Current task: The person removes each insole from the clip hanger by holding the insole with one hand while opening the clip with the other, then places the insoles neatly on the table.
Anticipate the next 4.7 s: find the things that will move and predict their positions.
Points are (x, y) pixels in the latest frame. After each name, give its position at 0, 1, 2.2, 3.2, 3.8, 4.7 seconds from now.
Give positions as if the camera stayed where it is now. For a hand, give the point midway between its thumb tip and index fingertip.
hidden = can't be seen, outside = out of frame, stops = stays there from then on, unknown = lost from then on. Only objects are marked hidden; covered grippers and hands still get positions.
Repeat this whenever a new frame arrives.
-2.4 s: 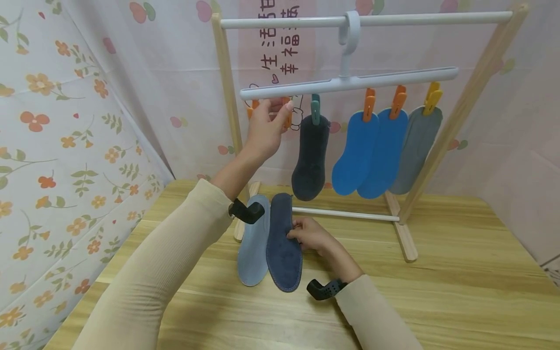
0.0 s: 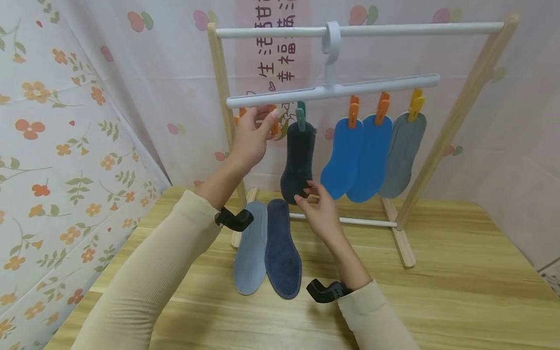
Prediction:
navy insole: (298, 163) (301, 166) (299, 174) stops
left hand: (277, 108) (281, 110) (281, 110) (295, 113) (287, 126) (292, 111)

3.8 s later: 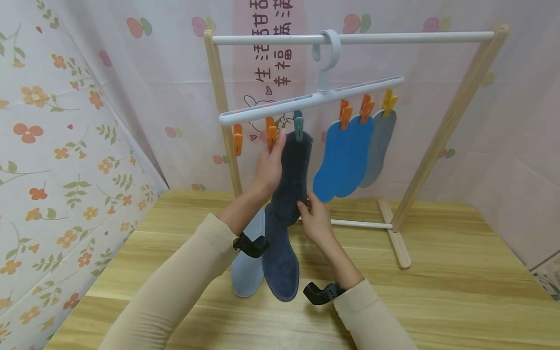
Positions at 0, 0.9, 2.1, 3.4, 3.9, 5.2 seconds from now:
navy insole: (293, 179) (293, 178) (292, 178) (297, 194) (303, 221) (303, 252)
left hand: (284, 130) (288, 115) (306, 109) (307, 106) (308, 106) (311, 110)
right hand: (300, 198) (300, 196) (299, 196) (308, 212) (315, 237) (314, 257)

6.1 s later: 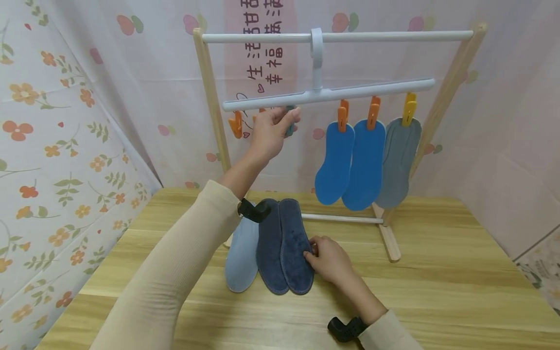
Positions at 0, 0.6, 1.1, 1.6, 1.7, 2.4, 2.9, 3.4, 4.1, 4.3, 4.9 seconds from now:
bright blue insole: (336, 163) (336, 163) (336, 163) (335, 167) (334, 168) (327, 171) (320, 174) (321, 175) (325, 177) (325, 178) (326, 199)
white hanger with colored clips: (319, 95) (317, 96) (318, 96) (319, 98) (318, 98) (313, 96) (303, 95) stops
left hand: (301, 109) (301, 111) (301, 111) (301, 114) (301, 114) (296, 114) (318, 133) (333, 111) (340, 110) stops
right hand: (309, 250) (319, 218) (352, 171) (344, 174) (342, 175) (334, 181) (330, 182) (330, 181) (335, 181) (335, 182) (336, 201)

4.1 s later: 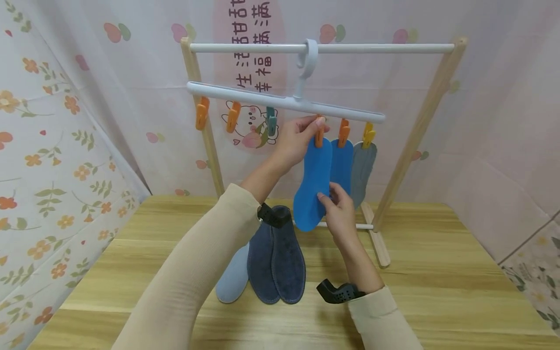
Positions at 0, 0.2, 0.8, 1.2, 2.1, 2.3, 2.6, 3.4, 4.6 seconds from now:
bright blue insole: (313, 185) (314, 185) (315, 206) (307, 224) (307, 242) (307, 243) (307, 243) (310, 248) (310, 248)
bright blue insole: (340, 171) (340, 171) (340, 171) (340, 171) (340, 171) (340, 171) (340, 171) (330, 182) (335, 186)
left hand: (328, 119) (327, 117) (325, 118) (324, 118) (326, 118) (327, 119) (327, 119) (324, 121) (322, 133)
right hand: (324, 188) (324, 189) (325, 207) (318, 219) (316, 236) (317, 237) (318, 242) (335, 213) (342, 197)

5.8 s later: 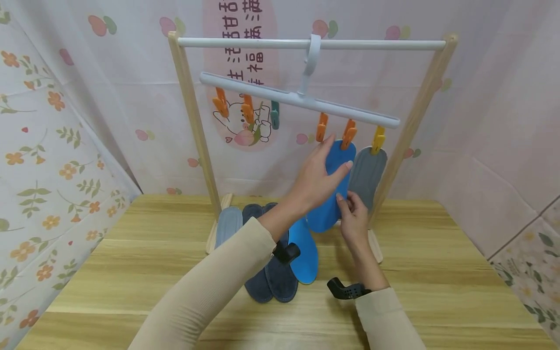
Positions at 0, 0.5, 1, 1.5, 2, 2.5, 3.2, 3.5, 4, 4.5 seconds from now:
bright blue insole: (328, 193) (332, 193) (331, 191) (332, 193) (332, 198) (333, 216) (328, 236) (327, 240) (329, 242) (334, 247)
left hand: (347, 147) (350, 130) (353, 123) (358, 126) (358, 122) (365, 120) (362, 122) (362, 122) (360, 123) (358, 124)
right hand: (342, 194) (343, 196) (340, 197) (342, 198) (344, 201) (345, 211) (338, 229) (336, 235) (340, 242) (344, 224)

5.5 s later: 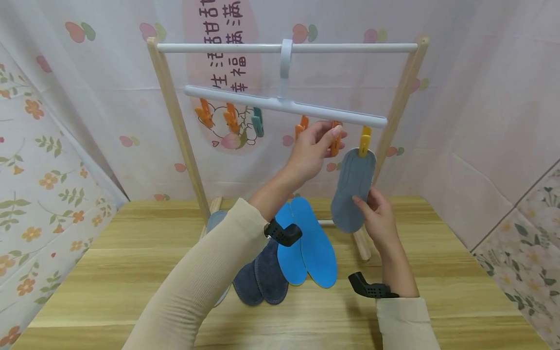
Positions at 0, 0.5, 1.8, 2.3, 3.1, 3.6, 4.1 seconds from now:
gray insole: (353, 191) (352, 192) (348, 196) (350, 195) (352, 203) (339, 229) (334, 233)
left hand: (345, 127) (343, 131) (375, 131) (378, 132) (376, 128) (375, 129) (375, 134)
right hand: (359, 188) (356, 189) (353, 190) (355, 188) (355, 201) (342, 216) (342, 222)

